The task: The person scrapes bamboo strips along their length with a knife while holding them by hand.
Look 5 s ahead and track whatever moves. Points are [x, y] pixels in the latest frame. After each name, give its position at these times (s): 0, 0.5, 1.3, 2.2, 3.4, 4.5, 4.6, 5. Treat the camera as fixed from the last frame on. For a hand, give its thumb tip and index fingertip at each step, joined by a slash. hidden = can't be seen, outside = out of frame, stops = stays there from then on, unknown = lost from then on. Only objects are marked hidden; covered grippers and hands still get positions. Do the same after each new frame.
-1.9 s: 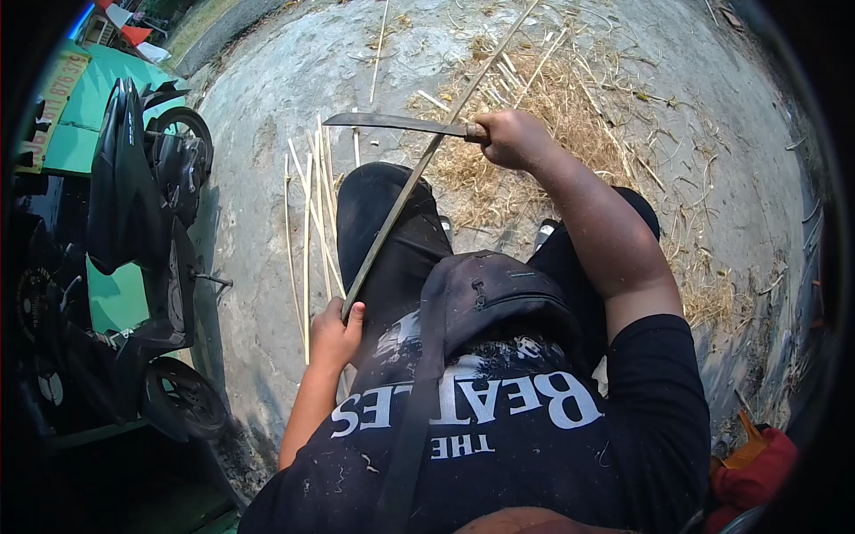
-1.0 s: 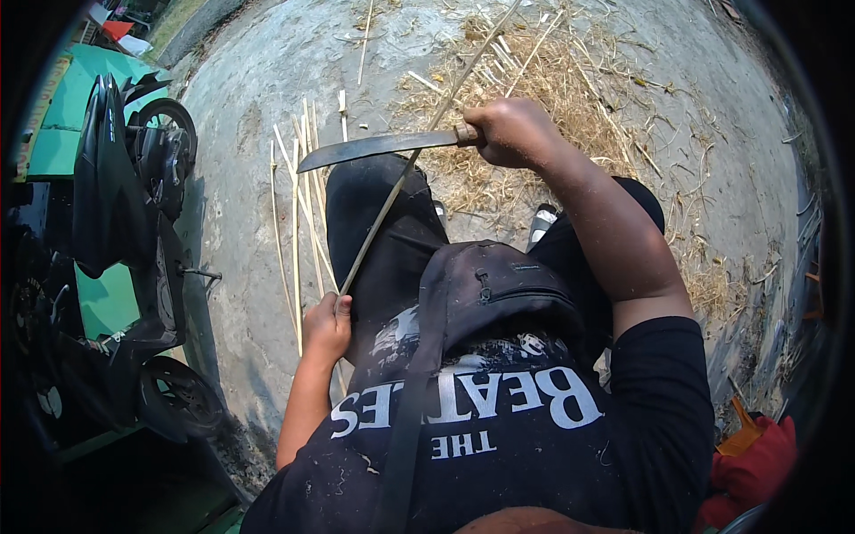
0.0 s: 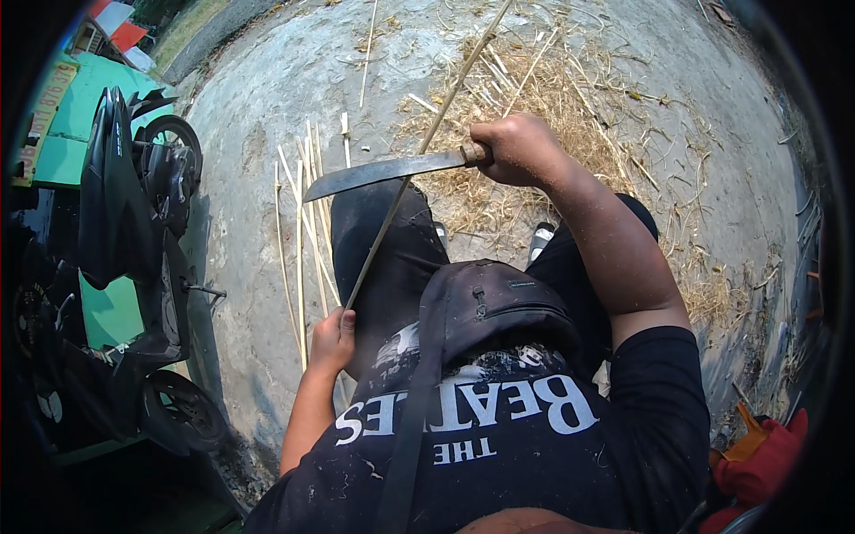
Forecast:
long knife with wooden handle: [398, 167] [404, 162] [399, 137] [377, 182] [405, 101] [390, 191] [413, 107] [387, 190]
long bamboo strip: [422, 150] [428, 149] [408, 153] [407, 157] [396, 149] [414, 150] stops
right hand: [478, 156]/[487, 146] [485, 136]/[493, 135] [481, 150]/[482, 146] [458, 164]/[461, 157] [480, 142]/[485, 125] [468, 146]/[476, 144] [496, 113]/[501, 111] [468, 155]/[473, 152]

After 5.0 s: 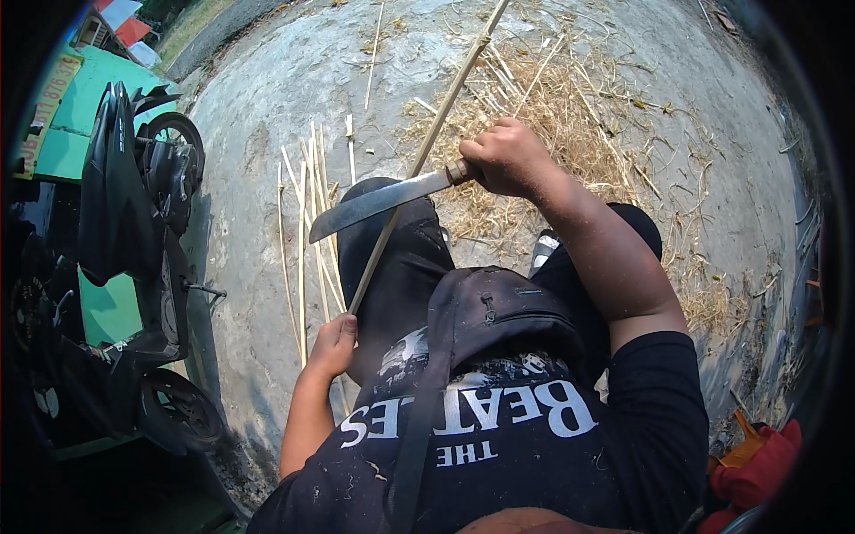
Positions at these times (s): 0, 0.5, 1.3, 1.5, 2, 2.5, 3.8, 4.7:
long knife with wooden handle: [393, 195] [401, 161] [386, 187] [438, 93] [443, 76] [422, 108] [387, 191] [393, 134]
long bamboo strip: [423, 152] [421, 154] [410, 159] [412, 153] [408, 154] [413, 152] [421, 163] [406, 154]
right hand: [475, 161]/[480, 159] [478, 152]/[487, 149] [463, 164]/[472, 161] [504, 122]/[510, 123] [503, 118]/[507, 121] [498, 122]/[504, 123] [470, 158]/[474, 155] [475, 141]/[481, 139]

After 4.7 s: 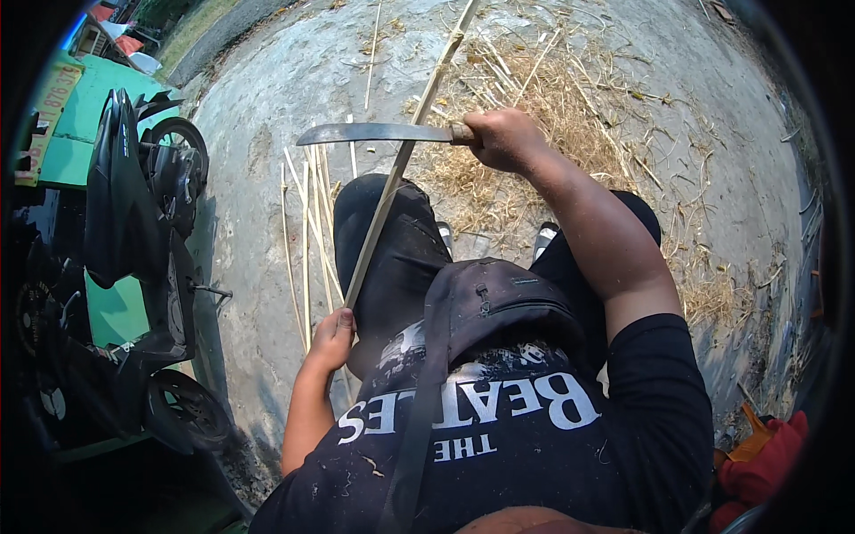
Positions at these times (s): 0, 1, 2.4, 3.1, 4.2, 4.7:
long knife with wooden handle: [390, 131] [398, 152] [450, 47] [424, 68] [460, 32] [402, 98]
long bamboo strip: [405, 151] [413, 157] [415, 135] [417, 133] [414, 117] [421, 119]
right hand: [471, 136]/[477, 133] [483, 126]/[488, 124] [512, 95]/[520, 99] [499, 97]/[506, 98] [500, 104]/[504, 105] [479, 132]/[480, 127]

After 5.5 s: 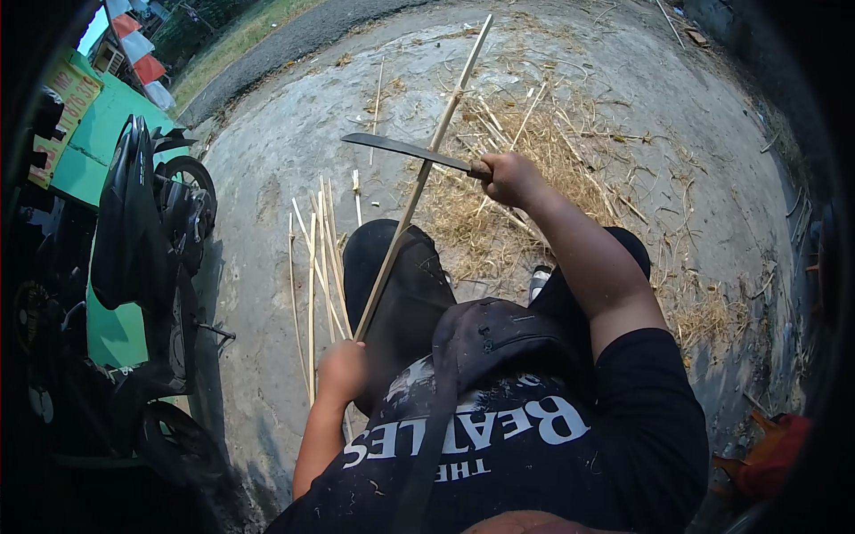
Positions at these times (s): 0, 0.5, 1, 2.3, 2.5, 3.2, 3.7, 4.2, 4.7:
long knife with wooden handle: [418, 152] [419, 140] [430, 130] [499, 84] [538, 89] [391, 218] [404, 218] [426, 183] [458, 119]
long bamboo strip: [421, 179] [406, 195] [400, 200] [418, 198] [431, 211] [441, 222] [423, 227] [424, 222] [417, 210]
left hand: [362, 342]/[357, 357] [360, 347]/[353, 361] [361, 351]/[351, 366] [348, 360]/[343, 373] [347, 361]/[339, 372] [352, 367]/[353, 388] [363, 374]/[363, 390] [364, 372]/[362, 384] [360, 370]/[361, 380]
right hand: [484, 178]/[485, 174] [475, 176]/[479, 176] [489, 169]/[491, 170] [508, 130]/[512, 125] [519, 111]/[526, 111] [465, 198]/[471, 193] [484, 195]/[483, 193] [491, 173]/[495, 174] [501, 170]/[503, 166]

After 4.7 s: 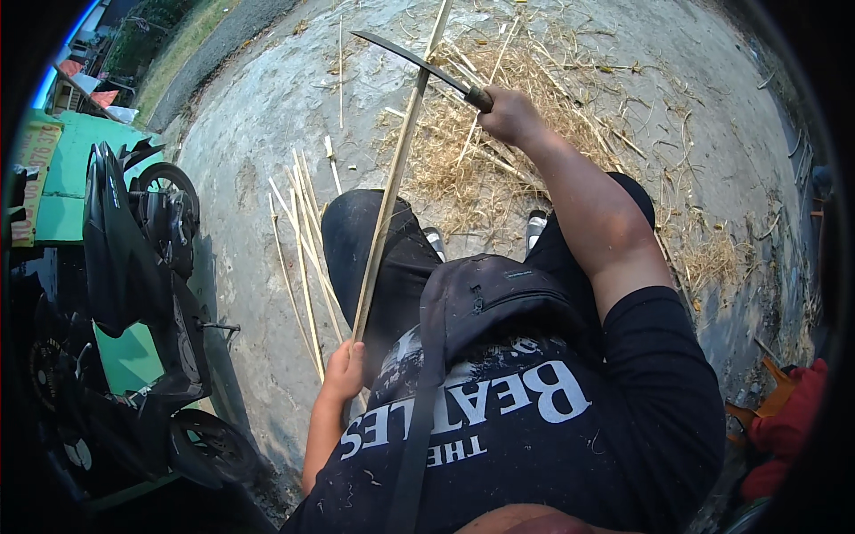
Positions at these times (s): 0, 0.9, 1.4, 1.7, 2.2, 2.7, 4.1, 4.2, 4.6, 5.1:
long knife with wooden handle: [425, 64] [400, 100] [371, 164] [363, 188] [375, 158] [348, 181] [348, 188] [358, 191] [378, 91] [382, 98]
long bamboo strip: [397, 167] [406, 160] [381, 175] [382, 185] [382, 179] [369, 179] [372, 173] [376, 174] [376, 166] [378, 167]
left hand: [360, 344]/[363, 352] [352, 353]/[347, 350] [356, 319]/[352, 321] [357, 318]/[349, 327] [352, 310]/[352, 327] [353, 317]/[350, 332] [352, 314]/[345, 327] stops
right hand: [481, 113]/[484, 109] [477, 129]/[472, 120] [451, 154]/[450, 152] [442, 164]/[442, 160] [448, 145]/[451, 144] [428, 160]/[431, 157] [420, 155]/[424, 152] [429, 142]/[433, 139] [460, 119]/[456, 116] [459, 124]/[462, 114]

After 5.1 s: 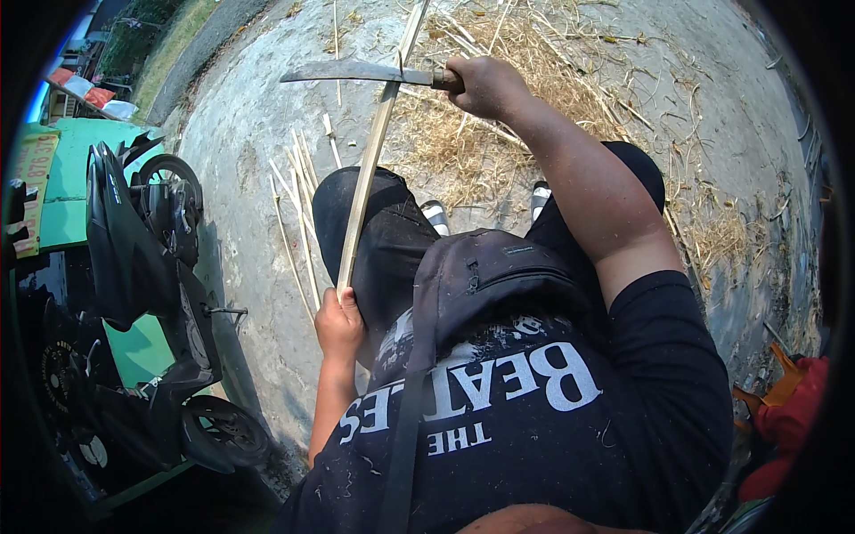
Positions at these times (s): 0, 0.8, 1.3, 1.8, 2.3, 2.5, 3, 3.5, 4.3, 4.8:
long knife with wooden handle: [374, 72] [354, 156] [351, 157] [366, 94] [386, 68] [374, 162] [370, 154] [365, 160] [391, 42] [412, 26]
long bamboo strip: [374, 142] [377, 137] [379, 136] [383, 133] [390, 132] [391, 133] [390, 144] [389, 143] [380, 138] [386, 136]
left hand: [350, 287]/[342, 302] [354, 282]/[345, 296] [354, 279]/[346, 295] [354, 277]/[345, 292] [353, 275]/[344, 289] [351, 279]/[341, 291] [342, 326]/[337, 336] [336, 340]/[329, 348] [337, 329]/[329, 334] [336, 328]/[327, 332]
right hand: [455, 94]/[458, 84] [431, 128]/[434, 121] [431, 125]/[431, 122] [453, 104]/[450, 98] [469, 90]/[463, 85] [449, 116]/[447, 115] [452, 116]/[448, 112] [444, 111]/[442, 109] [467, 80]/[467, 74] [486, 64]/[487, 61]

